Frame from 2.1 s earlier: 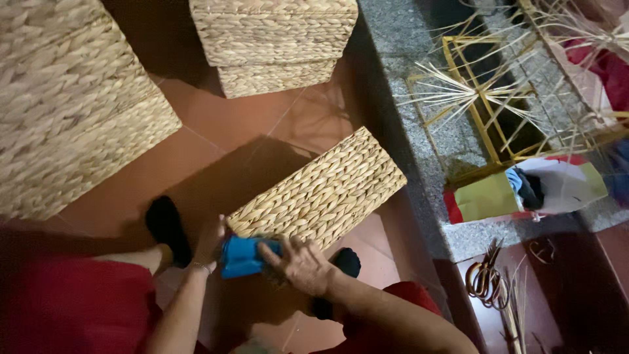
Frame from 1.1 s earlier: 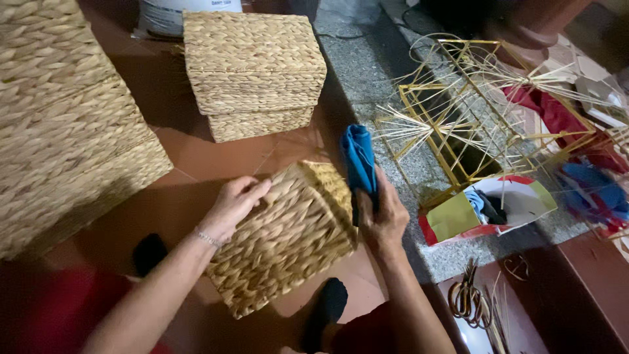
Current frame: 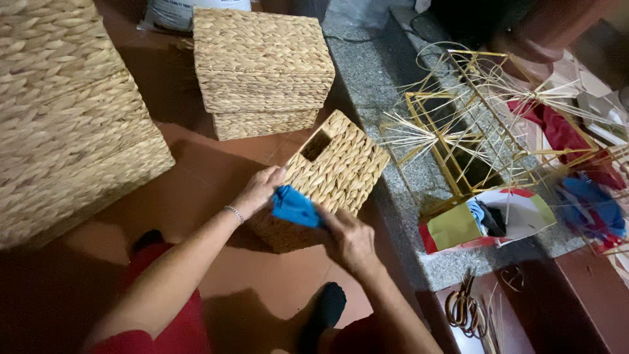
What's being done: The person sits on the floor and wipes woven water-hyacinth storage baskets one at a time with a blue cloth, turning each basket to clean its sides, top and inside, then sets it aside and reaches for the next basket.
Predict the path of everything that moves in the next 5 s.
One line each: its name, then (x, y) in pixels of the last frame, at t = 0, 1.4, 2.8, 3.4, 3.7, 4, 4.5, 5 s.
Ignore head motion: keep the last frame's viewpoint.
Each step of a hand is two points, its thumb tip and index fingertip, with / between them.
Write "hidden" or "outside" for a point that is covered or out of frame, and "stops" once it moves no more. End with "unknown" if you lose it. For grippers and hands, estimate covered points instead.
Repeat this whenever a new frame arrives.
woven water-hyacinth basket: (319, 182) (300, 187) (298, 193) (296, 199) (302, 187) (298, 196) (299, 185) (299, 205)
blue cloth: (296, 207) (242, 214) (281, 181) (364, 159) (246, 207) (332, 156) (241, 209) (365, 156)
left hand: (284, 172)/(282, 179) (247, 162)/(244, 173) (245, 165)/(238, 183) (256, 169)/(251, 184) (245, 161)/(241, 181) (255, 169)/(251, 185) (243, 163)/(240, 181) (267, 179)/(259, 195)
right hand: (320, 230)/(321, 207) (288, 254)/(279, 212) (308, 220)/(307, 194) (361, 182)/(373, 170) (271, 233)/(277, 206) (340, 183)/(351, 167) (277, 232)/(279, 205) (361, 179)/(376, 166)

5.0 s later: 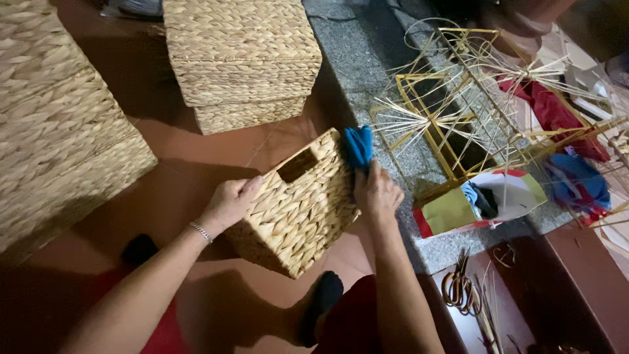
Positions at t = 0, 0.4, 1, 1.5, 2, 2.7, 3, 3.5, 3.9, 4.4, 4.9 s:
woven water-hyacinth basket: (293, 205) (294, 182) (293, 196) (290, 198) (297, 186) (294, 181) (293, 192) (294, 183) (294, 194) (289, 182) (294, 202)
blue cloth: (359, 148) (238, 218) (296, 172) (347, 151) (253, 210) (250, 204) (292, 168) (265, 194) (323, 153) (235, 226) (355, 149)
left hand: (257, 180)/(250, 196) (234, 163)/(234, 175) (242, 170)/(236, 188) (248, 173)/(238, 193) (238, 167)/(231, 185) (232, 166)/(226, 185) (240, 171)/(236, 190) (233, 166)/(230, 186) (244, 174)/(240, 194) (233, 168)/(227, 188) (258, 182)/(251, 200)
right hand: (356, 173)/(371, 159) (279, 242)/(276, 212) (312, 209)/(317, 183) (347, 176)/(361, 162) (279, 238)/(289, 208) (285, 231)/(284, 203) (311, 196)/(319, 179) (297, 225)/(298, 201) (334, 180)/(346, 166) (281, 240)/(272, 215) (353, 170)/(365, 165)

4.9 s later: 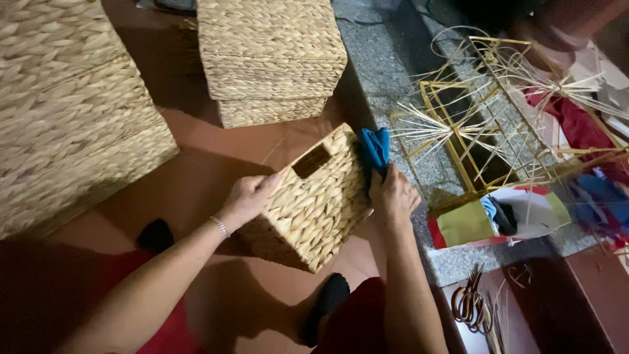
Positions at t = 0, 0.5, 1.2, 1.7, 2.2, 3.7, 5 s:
woven water-hyacinth basket: (310, 200) (312, 185) (316, 191) (324, 190) (312, 187) (295, 257) (290, 241)
blue cloth: (374, 151) (261, 220) (277, 209) (268, 209) (299, 172) (357, 186) (320, 192)
left hand: (276, 177)/(268, 194) (259, 165)/(252, 185) (259, 166)/(260, 192) (260, 156)/(261, 187) (251, 158)/(260, 160) (326, 195)/(321, 197) (234, 243)/(229, 254)
right hand: (371, 172)/(384, 168) (309, 245)/(298, 216) (302, 235)/(308, 215) (283, 244)/(295, 210) (305, 204)/(319, 184) (361, 215)/(371, 189) (341, 217)/(338, 197)

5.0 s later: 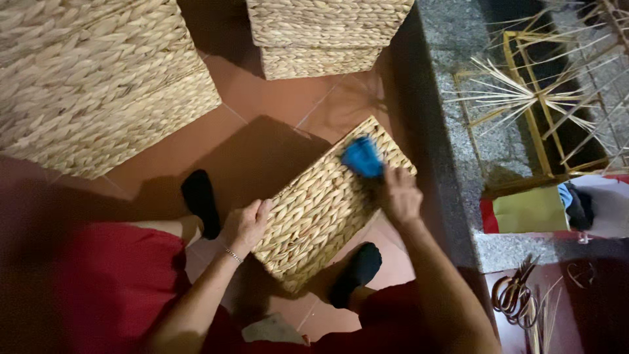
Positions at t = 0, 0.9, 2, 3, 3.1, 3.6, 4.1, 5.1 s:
woven water-hyacinth basket: (326, 206) (323, 204) (324, 195) (324, 192) (323, 194) (322, 194) (317, 197) (317, 198)
blue cloth: (363, 158) (382, 148) (277, 218) (265, 238) (304, 187) (282, 203) (371, 147) (376, 147)
left hand: (269, 202)/(263, 212) (259, 198)/(263, 207) (245, 187)/(255, 196) (247, 188)/(253, 196) (248, 189)/(254, 196) (246, 187)/(252, 195) (257, 195)/(256, 194) (252, 192)/(250, 195)
right hand: (383, 187)/(383, 165) (387, 182)/(396, 157) (319, 244)/(310, 217) (309, 241)/(299, 211) (344, 209)/(332, 181) (319, 220)/(309, 195) (380, 178)/(387, 152) (377, 180)/(390, 155)

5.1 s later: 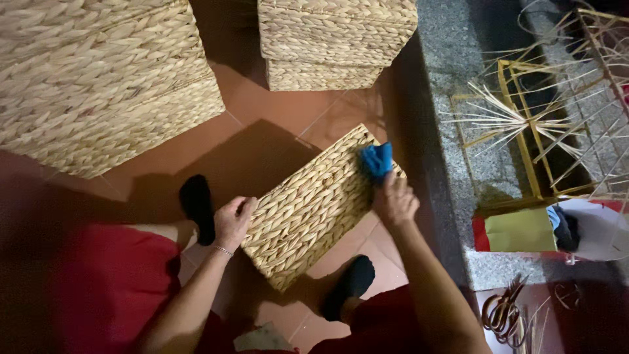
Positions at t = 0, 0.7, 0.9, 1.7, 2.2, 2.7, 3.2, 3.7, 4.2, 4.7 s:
woven water-hyacinth basket: (316, 208) (315, 207) (316, 207) (314, 206) (321, 202) (320, 204) (320, 205) (320, 203) (311, 206) (306, 192)
blue cloth: (376, 161) (376, 160) (364, 163) (371, 153) (282, 226) (324, 183) (370, 174) (268, 251) (389, 164) (420, 150)
left hand: (253, 200)/(251, 203) (250, 198)/(249, 208) (247, 196)/(248, 206) (244, 196)/(248, 206) (241, 197)/(249, 205) (240, 196)/(246, 204) (240, 196)/(247, 204) (234, 197)/(241, 204) (226, 220)/(229, 213) (215, 200)/(233, 200)
right hand: (376, 194)/(389, 170) (381, 191)/(390, 173) (371, 198)/(379, 176) (373, 182)/(384, 161) (313, 237)/(307, 208) (345, 219)/(345, 197) (386, 206)/(389, 183) (311, 276)/(304, 236) (392, 190)/(404, 171) (416, 154)/(413, 152)

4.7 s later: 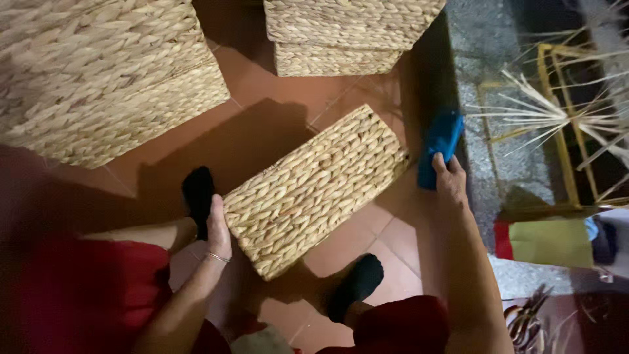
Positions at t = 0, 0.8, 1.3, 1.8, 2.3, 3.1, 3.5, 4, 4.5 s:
woven water-hyacinth basket: (313, 191) (335, 213) (321, 201) (326, 192) (327, 189) (329, 192) (326, 194) (327, 192) (319, 194)
blue cloth: (440, 148) (438, 142) (398, 146) (320, 188) (272, 220) (272, 168) (359, 133) (269, 229) (409, 178)
left hand: (214, 198)/(234, 197) (234, 189)/(262, 191) (238, 202)/(248, 198) (256, 210)/(244, 199) (259, 208)/(247, 198) (266, 215)/(241, 202) (257, 212)/(247, 201) (258, 213)/(245, 202) (257, 209)/(241, 201)
right hand: (436, 153)/(433, 149) (435, 147)/(433, 150) (389, 171)/(401, 156) (358, 208)/(347, 188) (312, 234)/(304, 212) (296, 199)/(293, 172) (371, 156)/(375, 135) (294, 248)/(289, 223) (400, 206)/(414, 188)

